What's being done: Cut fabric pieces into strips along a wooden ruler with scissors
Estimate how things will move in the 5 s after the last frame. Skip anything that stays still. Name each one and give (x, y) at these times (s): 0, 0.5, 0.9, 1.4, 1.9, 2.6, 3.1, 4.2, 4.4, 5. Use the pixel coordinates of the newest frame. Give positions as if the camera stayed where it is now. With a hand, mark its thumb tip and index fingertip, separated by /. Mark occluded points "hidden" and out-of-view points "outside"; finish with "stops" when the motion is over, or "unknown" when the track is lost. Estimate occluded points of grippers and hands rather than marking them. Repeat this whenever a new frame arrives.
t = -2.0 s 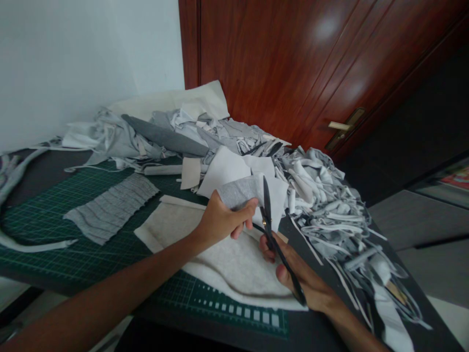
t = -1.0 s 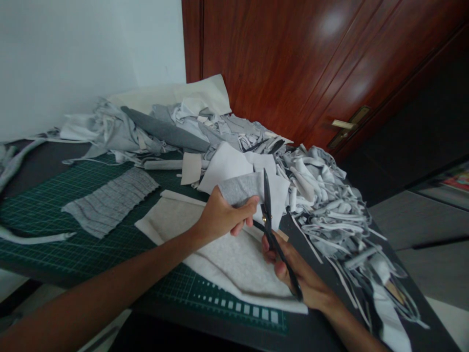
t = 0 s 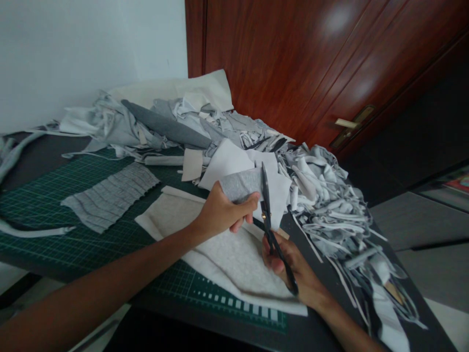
black scissors: (267, 219) (267, 219) (269, 218) (269, 218) (290, 205) (295, 203) (297, 200) (296, 193) (295, 192) (281, 197)
small gray fabric piece: (241, 183) (240, 182) (239, 181) (239, 180) (242, 179) (252, 187) (261, 208) hidden hidden hidden
left hand: (262, 196)/(247, 216) (260, 195)/(245, 215) (260, 194)/(244, 211) (259, 194)/(241, 211) (259, 190)/(249, 203) (255, 187)/(239, 204) (273, 223)/(268, 223) outside/(413, 269) (282, 295)/(292, 277) (228, 300)/(237, 306)
right hand: (280, 263)/(270, 260) (278, 268)/(273, 265) (271, 265)/(274, 265) (265, 259)/(272, 268) (285, 235)/(283, 246) (282, 228)/(281, 238) (281, 224)/(279, 226) unknown

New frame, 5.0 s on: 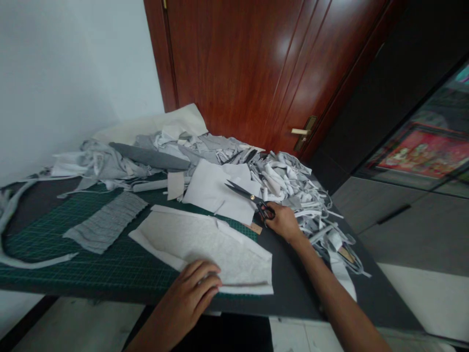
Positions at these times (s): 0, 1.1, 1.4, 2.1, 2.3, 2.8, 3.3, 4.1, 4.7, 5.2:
black scissors: (254, 199) (261, 202) stops
tapered off-white fabric panel: (205, 244) (211, 262) (204, 255) (152, 258) (150, 256) (156, 254) (142, 268) (162, 267) (164, 276) (170, 274)
left hand: (214, 287)/(222, 290) (203, 315)/(228, 317) (243, 274)/(251, 285) (211, 273)/(223, 260) (207, 270)/(220, 259) (231, 248)/(237, 242) (220, 258)/(231, 240) (232, 241)/(238, 225) (243, 232)/(247, 221) (242, 218)/(244, 221)
right hand: (265, 217)/(264, 211) (271, 222)/(271, 215) (273, 217)/(271, 211) (238, 255)/(228, 245) (243, 243)/(234, 231) (242, 238)/(237, 227) (222, 302)/(216, 288) (229, 345)/(220, 344) outside outside

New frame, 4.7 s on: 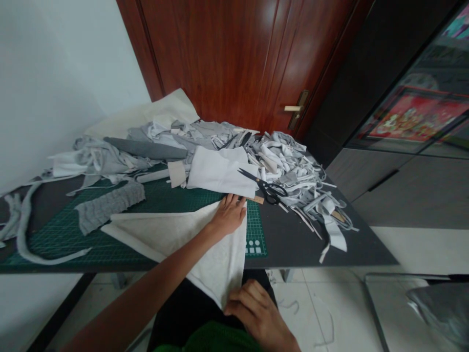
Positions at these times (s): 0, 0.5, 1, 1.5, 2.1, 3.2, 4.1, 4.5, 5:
tapered off-white fabric panel: (183, 238) (187, 236) (180, 237) (158, 245) stops
wooden ruler: (257, 199) (257, 199) (257, 199) (252, 209) (247, 221) (229, 247) (220, 237) (232, 248) (221, 239)
left hand: (245, 208)/(248, 199) (243, 196)/(245, 199) (238, 212)/(245, 210) (234, 213)/(239, 201) (228, 209)/(229, 201) (216, 196)/(219, 197) (212, 198)/(216, 194) stops
right hand: (233, 312)/(227, 311) (231, 313)/(226, 311) (225, 309)/(220, 304) (257, 204)/(253, 197) (278, 258)/(264, 230) (258, 339)/(239, 279) (234, 311)/(227, 265) (255, 333)/(237, 280) (222, 313)/(221, 266)

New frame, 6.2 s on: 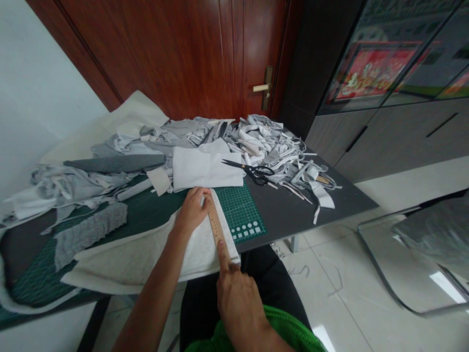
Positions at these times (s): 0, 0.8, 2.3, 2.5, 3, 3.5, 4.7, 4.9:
tapered off-white fabric panel: (156, 251) (156, 251) (163, 253) (164, 253) (163, 253) (163, 253) (167, 255) (168, 255)
wooden ruler: (217, 229) (219, 248) (219, 250) (220, 249) (220, 248) (220, 248) (221, 242) (220, 239)
left hand: (207, 199)/(212, 195) (217, 219)/(215, 198) (217, 219)/(213, 200) (217, 219)/(214, 200) (217, 219)/(213, 200) (218, 219)/(214, 200) (218, 272)/(225, 307) (230, 266)/(230, 294)
right hand: (234, 282)/(222, 246) (239, 274)/(230, 258) (223, 274)/(227, 278) (229, 268)/(229, 275) (224, 279)/(226, 287) (234, 278)/(233, 291) (233, 273)/(230, 285) (232, 273)/(232, 281)

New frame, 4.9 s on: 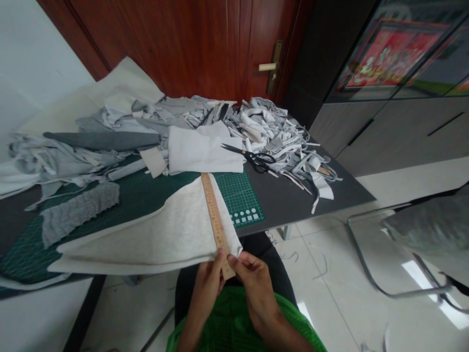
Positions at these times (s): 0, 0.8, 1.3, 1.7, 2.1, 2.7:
left hand: (226, 250)/(224, 276) (229, 256)/(228, 284) stops
right hand: (228, 258)/(227, 264) (233, 256)/(236, 265) (237, 257)/(241, 260) (237, 248)/(238, 262) (243, 247)/(247, 265) (266, 175)/(260, 174)

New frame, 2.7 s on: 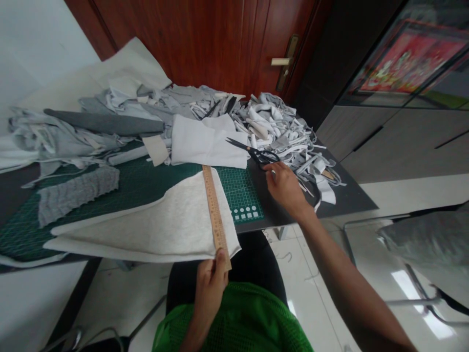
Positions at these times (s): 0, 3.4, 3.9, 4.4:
black scissors: (251, 151) (247, 289) stops
right hand: (269, 173)/(264, 172) (256, 349)/(251, 342) (255, 351)/(255, 351) outside/(254, 348)

